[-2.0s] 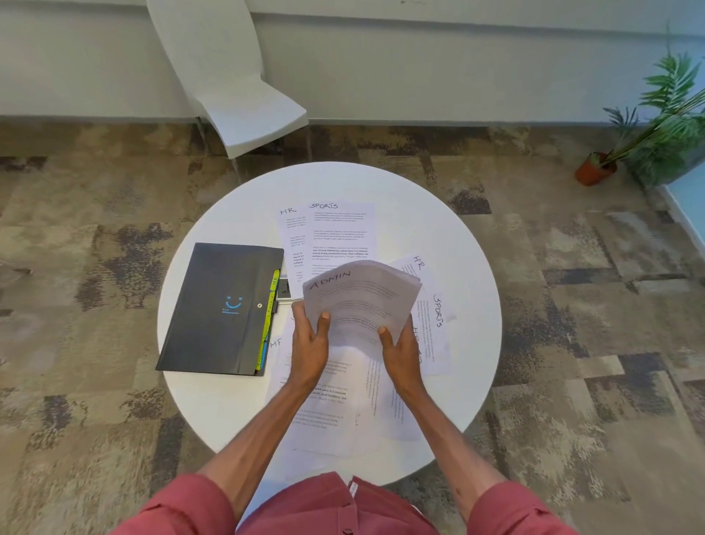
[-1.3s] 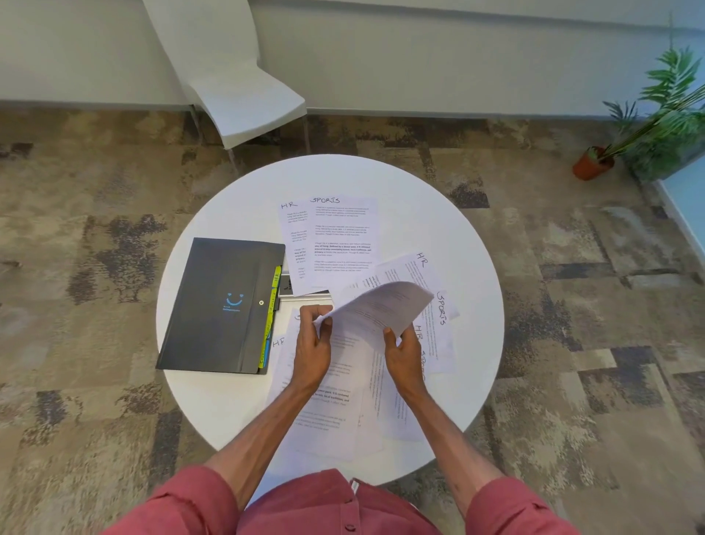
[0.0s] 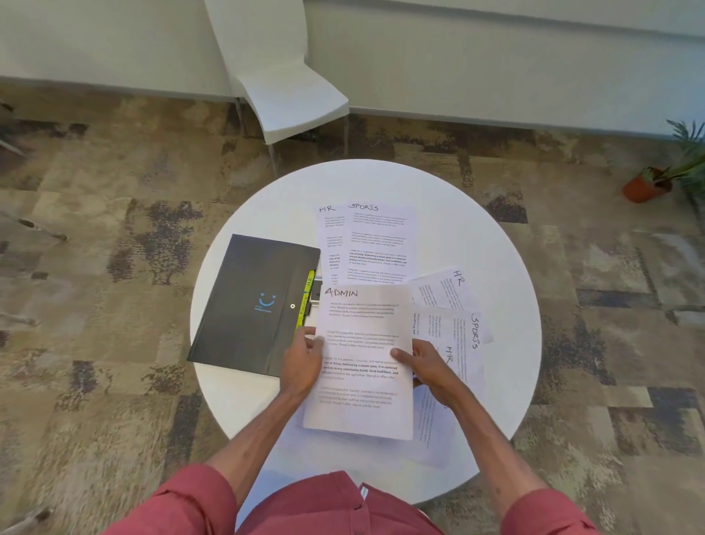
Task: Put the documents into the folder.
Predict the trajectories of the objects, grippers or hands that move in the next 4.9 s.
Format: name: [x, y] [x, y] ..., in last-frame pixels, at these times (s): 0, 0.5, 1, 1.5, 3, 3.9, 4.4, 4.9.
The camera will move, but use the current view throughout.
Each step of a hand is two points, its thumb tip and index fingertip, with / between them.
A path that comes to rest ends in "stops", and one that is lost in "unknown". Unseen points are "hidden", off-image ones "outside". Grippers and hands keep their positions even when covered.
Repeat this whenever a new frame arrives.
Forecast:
stack of ADMIN sheets: [361, 359] [377, 354] [377, 358] [380, 361] [392, 367] [358, 348] [325, 327] [304, 324]
left hand: [313, 338]/[315, 332] [297, 335]/[286, 307] [282, 326]/[285, 311] [286, 337]/[267, 303] [258, 362]/[260, 315] [267, 359]/[276, 319] [282, 355]/[283, 318] [271, 355]/[280, 315]
right hand: [393, 349]/[388, 345] [410, 349]/[404, 342] [410, 351]/[406, 344] [414, 361]/[410, 353] [425, 367]/[421, 361] [389, 347]/[383, 339] [356, 318]/[350, 313] [314, 313]/[310, 312]

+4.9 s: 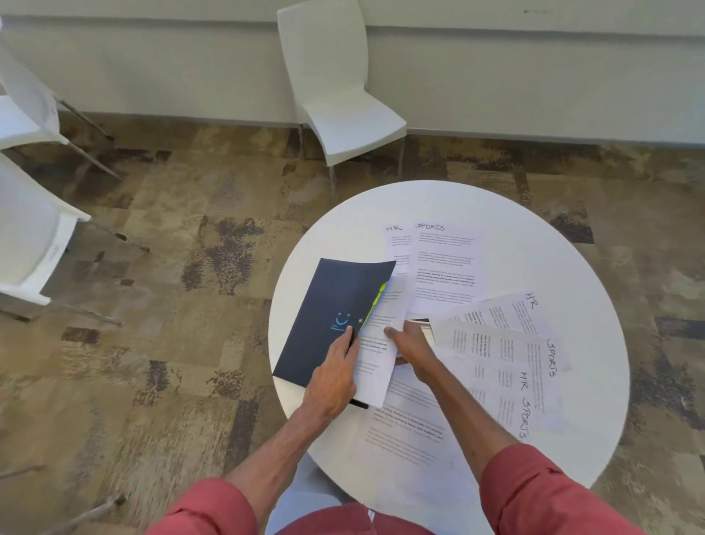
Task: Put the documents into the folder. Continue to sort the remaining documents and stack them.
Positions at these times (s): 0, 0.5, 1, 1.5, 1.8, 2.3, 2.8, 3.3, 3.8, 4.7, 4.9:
stack of ADMIN sheets: [378, 340] [374, 323] [373, 333] hidden hidden hidden hidden hidden hidden hidden hidden
SPORTS sheet: [410, 419] [410, 419] [410, 419] [410, 419] [410, 419] [410, 419] [422, 409] [433, 412] [485, 412] [347, 398] [348, 398]
left hand: [349, 369]/[358, 330] [361, 372]/[357, 330] [350, 367]/[355, 330] [364, 371]/[361, 329] [385, 374]/[368, 332] [369, 393]/[379, 361] [393, 446]/[407, 394] [398, 425]/[403, 386] [420, 402]/[413, 388] [328, 397]/[330, 387] [335, 397]/[335, 385]
right hand: [388, 330]/[383, 329] [383, 327]/[384, 330] [386, 326]/[385, 328] [373, 325]/[372, 324] [406, 341]/[401, 337] [501, 391]/[490, 390] [469, 405]/[473, 395] [470, 408]/[469, 406] [517, 397]/[504, 382] [482, 394]/[493, 375] [519, 410]/[535, 395]

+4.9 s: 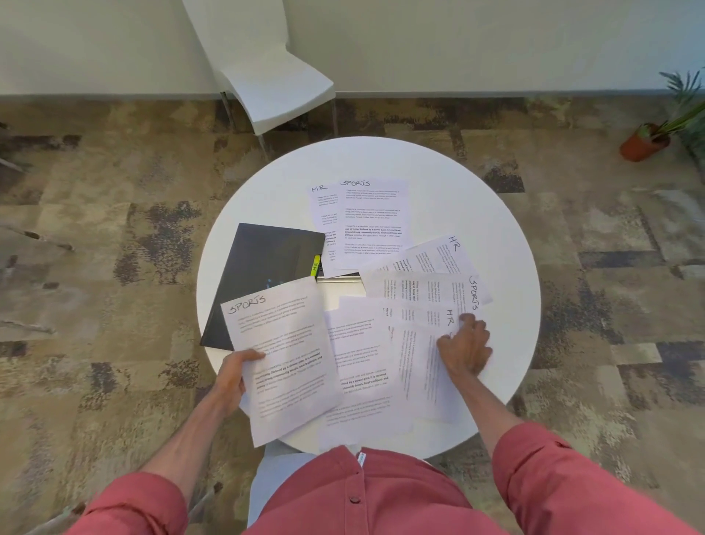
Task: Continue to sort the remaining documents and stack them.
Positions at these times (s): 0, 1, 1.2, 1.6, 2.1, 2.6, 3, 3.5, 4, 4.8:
SPORTS sheet: [282, 357] [324, 356] [331, 359] [325, 356] [319, 352] [309, 354] [310, 356] [314, 357] [304, 303] hidden
SPORTS sheet: [424, 386] [443, 324] [443, 299] [433, 253] [425, 324] [394, 351] [394, 356] [382, 359] [347, 350] [353, 345]
HR sheet: [361, 370] [400, 378] [431, 382] stops
left hand: [267, 358]/[267, 347] [303, 356]/[306, 347] [309, 356]/[312, 348] [303, 354]/[307, 347] [293, 350]/[297, 341] [288, 351]/[292, 343] [290, 352]/[293, 346] [297, 351]/[301, 345] [327, 331]/[324, 331] [329, 326]/[330, 326]
right hand: [445, 343]/[459, 327] [468, 283]/[458, 280] [459, 254]/[449, 250] [453, 207]/[441, 209] [390, 272]/[376, 277] [429, 303]/[433, 285] [419, 336]/[436, 314] [412, 317]/[408, 309] [377, 312]/[378, 297] [460, 336]/[484, 332]

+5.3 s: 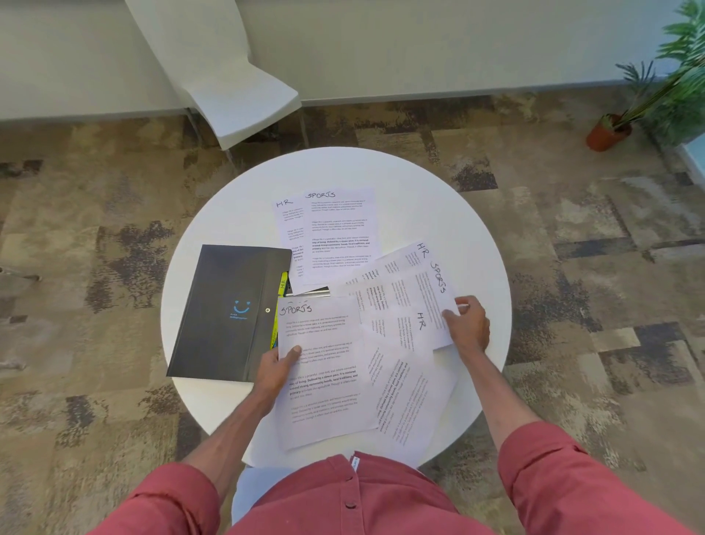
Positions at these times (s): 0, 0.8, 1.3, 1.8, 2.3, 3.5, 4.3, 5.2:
SPORTS sheet: [402, 303] [396, 276] [383, 271] [379, 219] [354, 284] [307, 343] [275, 316] [274, 322]
SPORTS sheet: [340, 235] [340, 235] [340, 235] [340, 235] [340, 235] [340, 235] [320, 215] [329, 169]
left hand: [299, 349]/[301, 349] [304, 344]/[306, 342] [303, 344]/[306, 342] [302, 344]/[303, 341] [296, 358]/[300, 346] [288, 349]/[291, 341] [262, 340]/[262, 333] [258, 336]/[258, 328]
right hand: [447, 313]/[456, 304] [424, 305]/[426, 307] [418, 306]/[414, 307] [432, 237]/[426, 238] [403, 269]/[399, 273] [371, 287]/[374, 291] [358, 254]/[380, 243] [376, 209]/[383, 208]

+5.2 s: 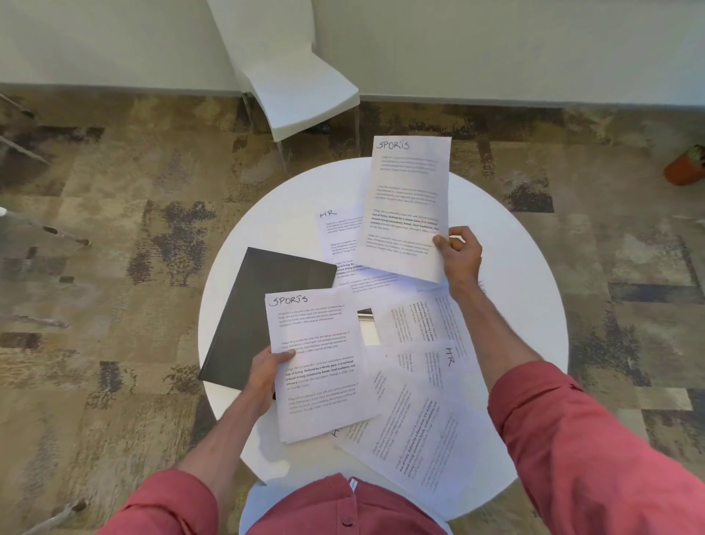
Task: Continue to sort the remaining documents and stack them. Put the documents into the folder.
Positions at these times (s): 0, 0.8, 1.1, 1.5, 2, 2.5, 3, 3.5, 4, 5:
SPORTS sheet: [321, 362] [334, 378] [333, 378] [333, 385] hidden hidden hidden hidden hidden hidden
SPORTS sheet: [405, 207] [416, 438] [424, 481] [414, 509] [409, 506] [433, 512] [426, 509] [397, 508] [351, 458] [382, 407]
left hand: [295, 357]/[295, 347] [330, 362]/[331, 346] [344, 369]/[344, 351] [352, 378]/[355, 362] [360, 371]/[366, 361] [351, 343]/[354, 334] [349, 370]/[349, 350] [338, 357]/[347, 359] [315, 360]/[321, 368] [304, 347]/[304, 323]
right hand: [436, 241]/[445, 241] [432, 352]/[432, 353] [428, 354]/[435, 345] [427, 379]/[427, 352] [419, 378]/[423, 360] [432, 349]/[426, 342] [425, 380]/[426, 371] [427, 358]/[422, 351] [408, 374]/[404, 369] [422, 370]/[420, 366]

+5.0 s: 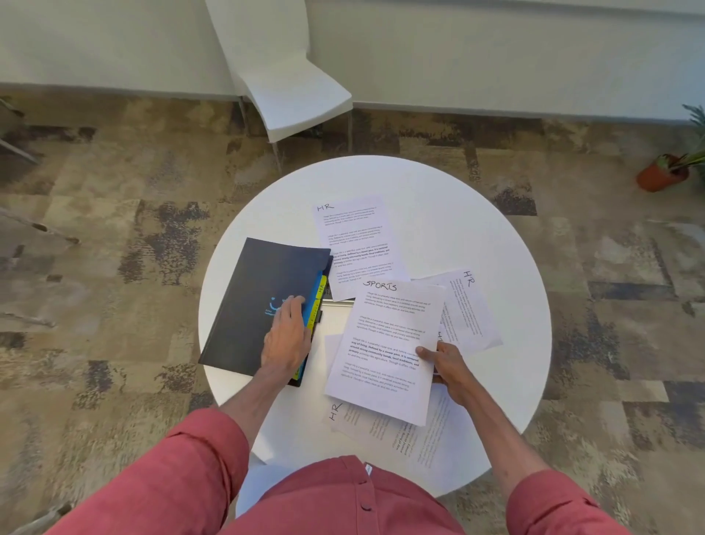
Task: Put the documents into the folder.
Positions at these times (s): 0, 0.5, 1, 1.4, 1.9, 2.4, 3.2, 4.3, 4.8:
SPORTS sheet: [388, 349] [385, 350] [391, 350] [390, 348] [394, 349] [394, 348] [396, 348] [329, 338] [319, 320]
left hand: [304, 329]/[304, 307] [297, 327]/[281, 295] [271, 341]/[286, 323] [296, 348]/[273, 311] [262, 356]/[265, 319] [258, 359]/[270, 336] [270, 367]/[265, 319] [275, 353]/[279, 310] [261, 353]/[268, 310]
right hand: [417, 350]/[415, 347] [416, 353]/[413, 348] [421, 354]/[420, 349] [420, 352]/[418, 348] [423, 354]/[421, 348] [422, 354]/[420, 349] [424, 355]/[423, 350] [361, 335]/[362, 330] [346, 319]/[344, 315]

